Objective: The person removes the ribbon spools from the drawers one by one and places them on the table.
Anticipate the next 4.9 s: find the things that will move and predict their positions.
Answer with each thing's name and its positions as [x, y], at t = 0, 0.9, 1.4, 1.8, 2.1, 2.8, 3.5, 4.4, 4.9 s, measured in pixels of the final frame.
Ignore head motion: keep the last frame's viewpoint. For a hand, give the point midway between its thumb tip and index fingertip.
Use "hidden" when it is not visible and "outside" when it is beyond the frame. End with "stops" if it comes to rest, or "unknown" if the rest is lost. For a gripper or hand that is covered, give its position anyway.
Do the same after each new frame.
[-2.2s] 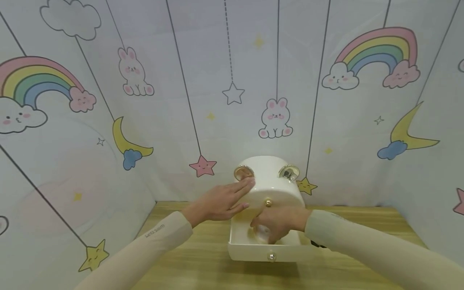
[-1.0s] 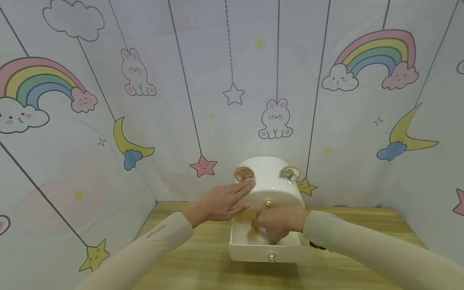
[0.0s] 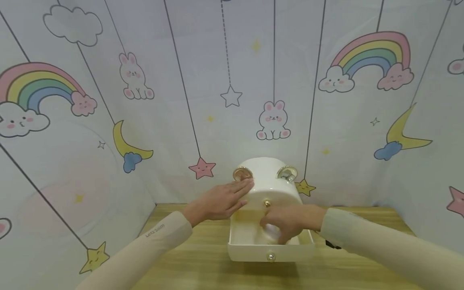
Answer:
cream ribbon spool: [272, 232] [295, 222] [315, 217] [328, 211] [337, 209] [350, 215] [354, 223] stops
right hand: [267, 234] [283, 221] [302, 218] [316, 212] [326, 210] [338, 212] [341, 218] [339, 220] [340, 214]

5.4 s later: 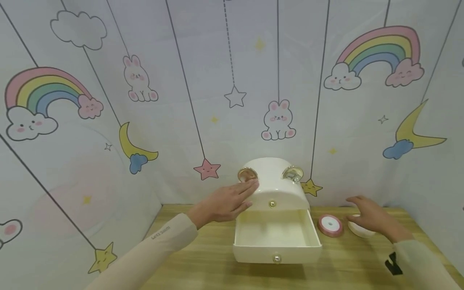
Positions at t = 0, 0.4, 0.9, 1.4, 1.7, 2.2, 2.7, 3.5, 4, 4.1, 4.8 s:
cream rectangular drawer with gold knob: [276, 238] [276, 238] [276, 238] [276, 238] [276, 238] [276, 238] [276, 238] [275, 235] [275, 229] [274, 228] [273, 220]
right hand: [339, 208] [321, 203] [299, 216] [290, 238] [280, 252] [271, 261] [269, 257] [268, 250] [269, 239] [269, 236] [266, 219]

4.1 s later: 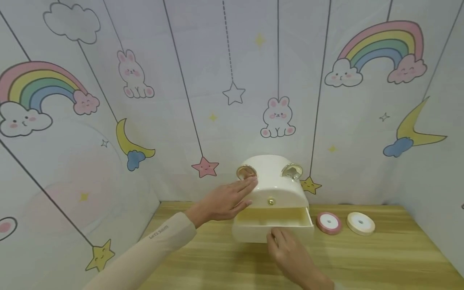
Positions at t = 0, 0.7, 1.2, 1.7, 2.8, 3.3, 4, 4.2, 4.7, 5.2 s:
cream rectangular drawer with gold knob: [273, 226] [271, 219] stops
cream curved drawer with gold knob: hidden [266, 232] [266, 232] [266, 232] [266, 232] [271, 232] [270, 233] [270, 234] [272, 240] [273, 247]
right hand: [268, 234] [265, 217] [264, 216] [264, 219] [268, 233] [266, 232] [264, 233] [264, 233] [265, 244] [266, 262]

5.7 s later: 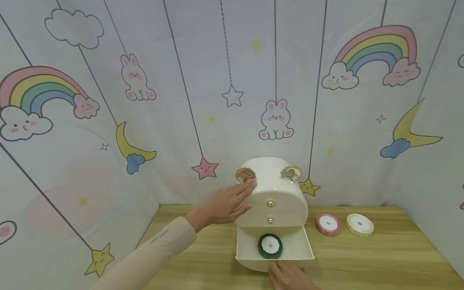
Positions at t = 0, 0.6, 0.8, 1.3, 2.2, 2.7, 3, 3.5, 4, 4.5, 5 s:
right hand: [267, 275] [266, 278] [264, 280] [262, 282] [265, 252] [265, 245] [263, 245] [261, 250] stops

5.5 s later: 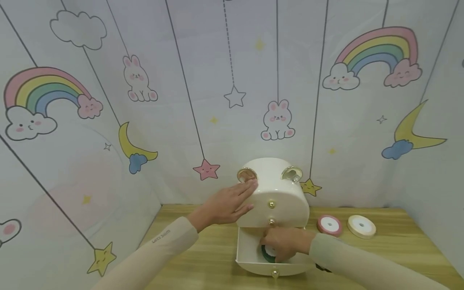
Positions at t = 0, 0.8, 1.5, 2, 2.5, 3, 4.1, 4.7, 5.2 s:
dark green ribbon spool: [273, 251] [282, 249] [297, 236] [316, 230] [337, 230] [347, 238] [354, 247] stops
right hand: [266, 253] [275, 250] [287, 237] [303, 230] [324, 230] [336, 236] [343, 245] stops

